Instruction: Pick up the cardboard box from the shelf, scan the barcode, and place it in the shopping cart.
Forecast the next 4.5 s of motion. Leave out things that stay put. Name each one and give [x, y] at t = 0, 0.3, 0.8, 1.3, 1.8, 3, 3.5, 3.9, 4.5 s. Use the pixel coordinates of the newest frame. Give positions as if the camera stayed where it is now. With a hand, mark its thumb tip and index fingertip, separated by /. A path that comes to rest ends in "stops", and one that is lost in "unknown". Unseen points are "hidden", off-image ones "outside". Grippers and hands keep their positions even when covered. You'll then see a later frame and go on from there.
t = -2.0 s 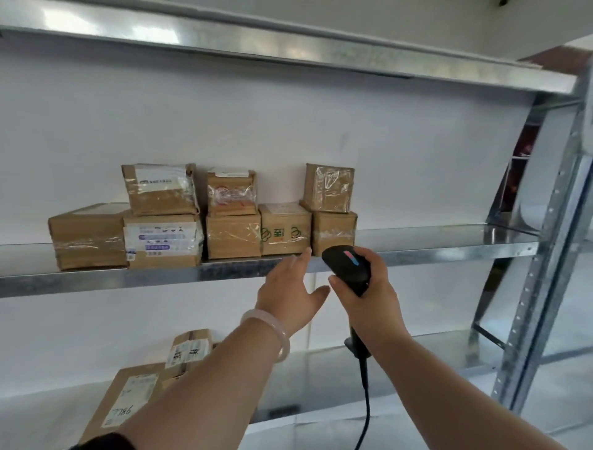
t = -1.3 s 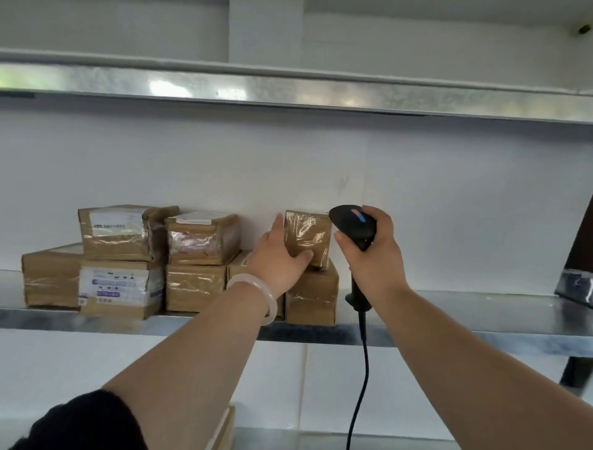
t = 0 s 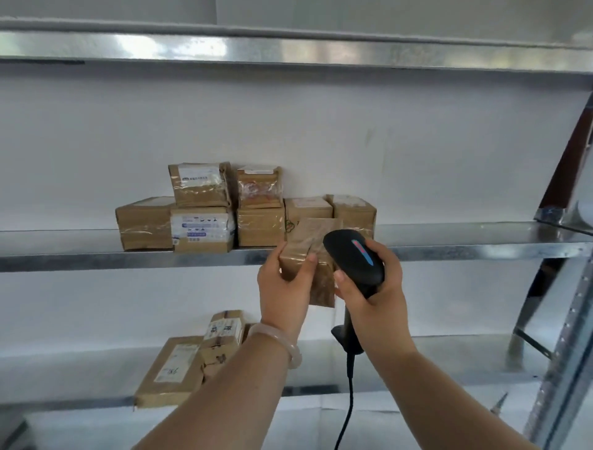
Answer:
black corded barcode scanner: [358, 265] [339, 306] [343, 328] [341, 332] [339, 332] [306, 377] [306, 386] [319, 393] [301, 399]
small taped cardboard box marked 2859: [310, 260] [290, 313] [299, 331] [302, 335] [298, 345] [252, 379] [236, 400] [238, 410] [227, 424]
left hand: [313, 251]/[300, 237] [283, 304]/[268, 297] [296, 333]/[272, 326] [298, 341]/[283, 327] [315, 349]/[288, 335] [254, 384]/[234, 362] [232, 406]/[211, 389] [231, 415]/[213, 402] [220, 433]/[189, 418]
right hand: [336, 276]/[366, 242] [321, 311]/[346, 283] [328, 337]/[344, 306] [327, 342]/[342, 312] [325, 340]/[339, 313] [292, 394]/[298, 356] [289, 406]/[294, 364] [298, 412]/[307, 373] [285, 426]/[287, 373]

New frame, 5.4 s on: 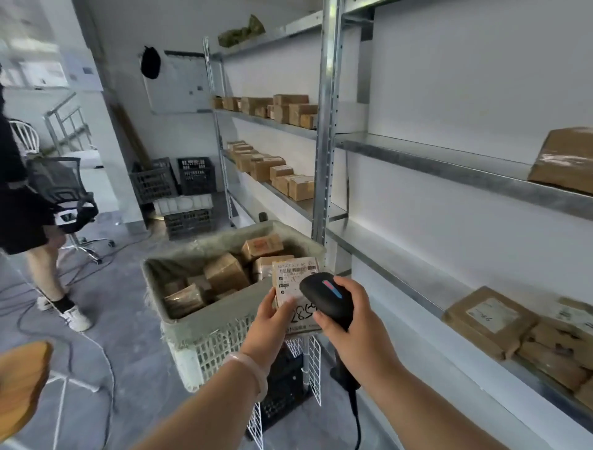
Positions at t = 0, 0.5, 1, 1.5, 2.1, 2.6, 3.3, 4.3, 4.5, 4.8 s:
black corded barcode scanner: [333, 303] [270, 259] [245, 242] [195, 236] [272, 225] [473, 277] outside hidden hidden hidden
small taped cardboard box marked 2859: [296, 294] [237, 247] [221, 228] [169, 231] [178, 245] hidden hidden hidden hidden hidden
left hand: [295, 299]/[290, 287] [249, 268]/[237, 252] [227, 254]/[216, 247] [177, 252]/[162, 256] [265, 233]/[258, 217] [448, 278]/[441, 239] outside unknown
right hand: [313, 314]/[333, 280] [256, 269]/[268, 244] [234, 249]/[241, 231] [186, 242]/[194, 227] [262, 232]/[272, 215] [450, 283]/[477, 259] outside unknown

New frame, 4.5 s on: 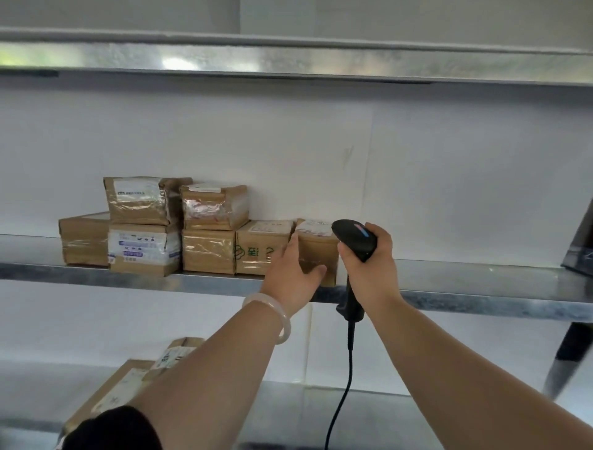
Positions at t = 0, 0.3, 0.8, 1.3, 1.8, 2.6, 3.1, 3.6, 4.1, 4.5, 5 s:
black corded barcode scanner: [358, 245] [368, 243] [371, 246] [341, 316] [260, 442] outside outside outside outside stops
cardboard box marked A32: [317, 251] [324, 252] [326, 255] [290, 306] [231, 397] outside outside outside outside outside outside
left hand: [325, 262]/[296, 228] [324, 248]/[299, 223] [321, 239]/[311, 239] [277, 339]/[283, 306] [220, 442]/[215, 385] outside/[109, 446] outside/[99, 444] outside/[95, 442] outside/[86, 442] outside/[86, 447] outside
right hand: [342, 244]/[364, 225] [353, 242]/[376, 224] [355, 243]/[379, 227] [316, 322]/[351, 292] outside/[264, 415] outside outside/[148, 430] outside/[149, 426] outside/[134, 429] outside/[136, 434] outside/[134, 429]

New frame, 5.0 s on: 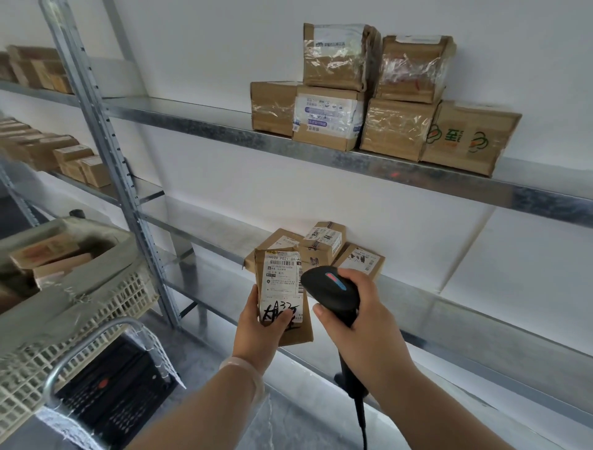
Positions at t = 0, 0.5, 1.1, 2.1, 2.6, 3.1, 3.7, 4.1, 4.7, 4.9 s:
black corded barcode scanner: [336, 296] [194, 302] outside outside outside [144, 235] [337, 292] [364, 293] [390, 279] [397, 274]
cardboard box marked A32: [282, 296] [154, 312] outside outside outside hidden hidden hidden hidden hidden
left hand: [289, 309]/[270, 281] [167, 321]/[147, 302] outside outside outside [143, 238]/[139, 207] [314, 284]/[313, 244] [341, 281]/[340, 248] [363, 276]/[351, 252] [365, 276]/[351, 256]
right hand: [316, 308]/[336, 274] [175, 319]/[194, 278] outside outside outside [134, 245]/[142, 218] [318, 296]/[346, 274] [347, 296]/[373, 278] [374, 281]/[396, 266] [383, 277]/[402, 262]

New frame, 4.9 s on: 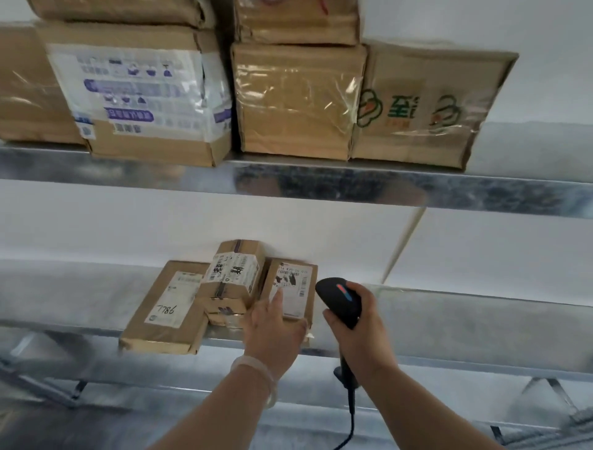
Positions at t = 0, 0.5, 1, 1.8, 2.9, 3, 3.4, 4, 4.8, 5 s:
black corded barcode scanner: [343, 304] [335, 294] [344, 297] [367, 380] outside outside outside outside outside outside
flat cardboard box with scribbled label: [290, 292] [300, 292] [307, 299] [315, 337] [242, 390] [237, 400] [221, 411] outside outside outside
left hand: [303, 314]/[276, 285] [306, 308]/[280, 285] [311, 313]/[295, 297] [320, 370]/[305, 328] [256, 435]/[216, 393] [255, 437]/[211, 400] [241, 448]/[191, 410] outside unknown
right hand: [327, 313]/[345, 286] [321, 302]/[338, 277] [329, 302]/[347, 279] [342, 392]/[376, 356] outside outside outside outside unknown

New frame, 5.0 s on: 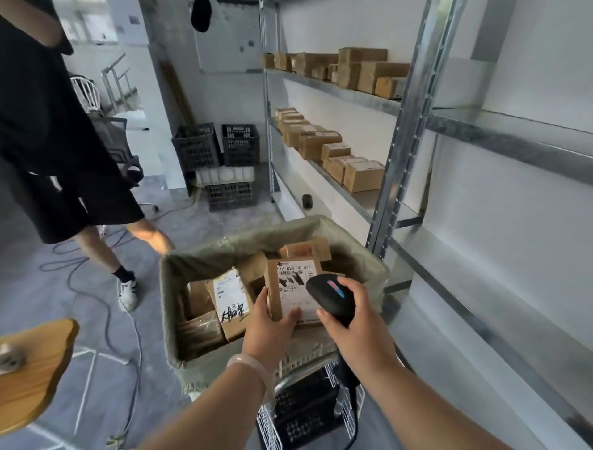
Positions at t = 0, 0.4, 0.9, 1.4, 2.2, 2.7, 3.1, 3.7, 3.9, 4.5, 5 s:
black corded barcode scanner: [335, 301] [313, 255] [336, 249] [415, 307] hidden hidden hidden outside outside hidden hidden
flat cardboard box with scribbled label: [295, 289] [280, 266] [274, 287] [274, 287] hidden hidden hidden hidden hidden hidden hidden
left hand: [296, 308]/[275, 285] [283, 269]/[256, 258] [309, 260]/[292, 239] [381, 307]/[372, 266] outside unknown
right hand: [317, 312]/[337, 281] [302, 264]/[311, 240] [324, 262]/[334, 236] [388, 315]/[418, 288] unknown

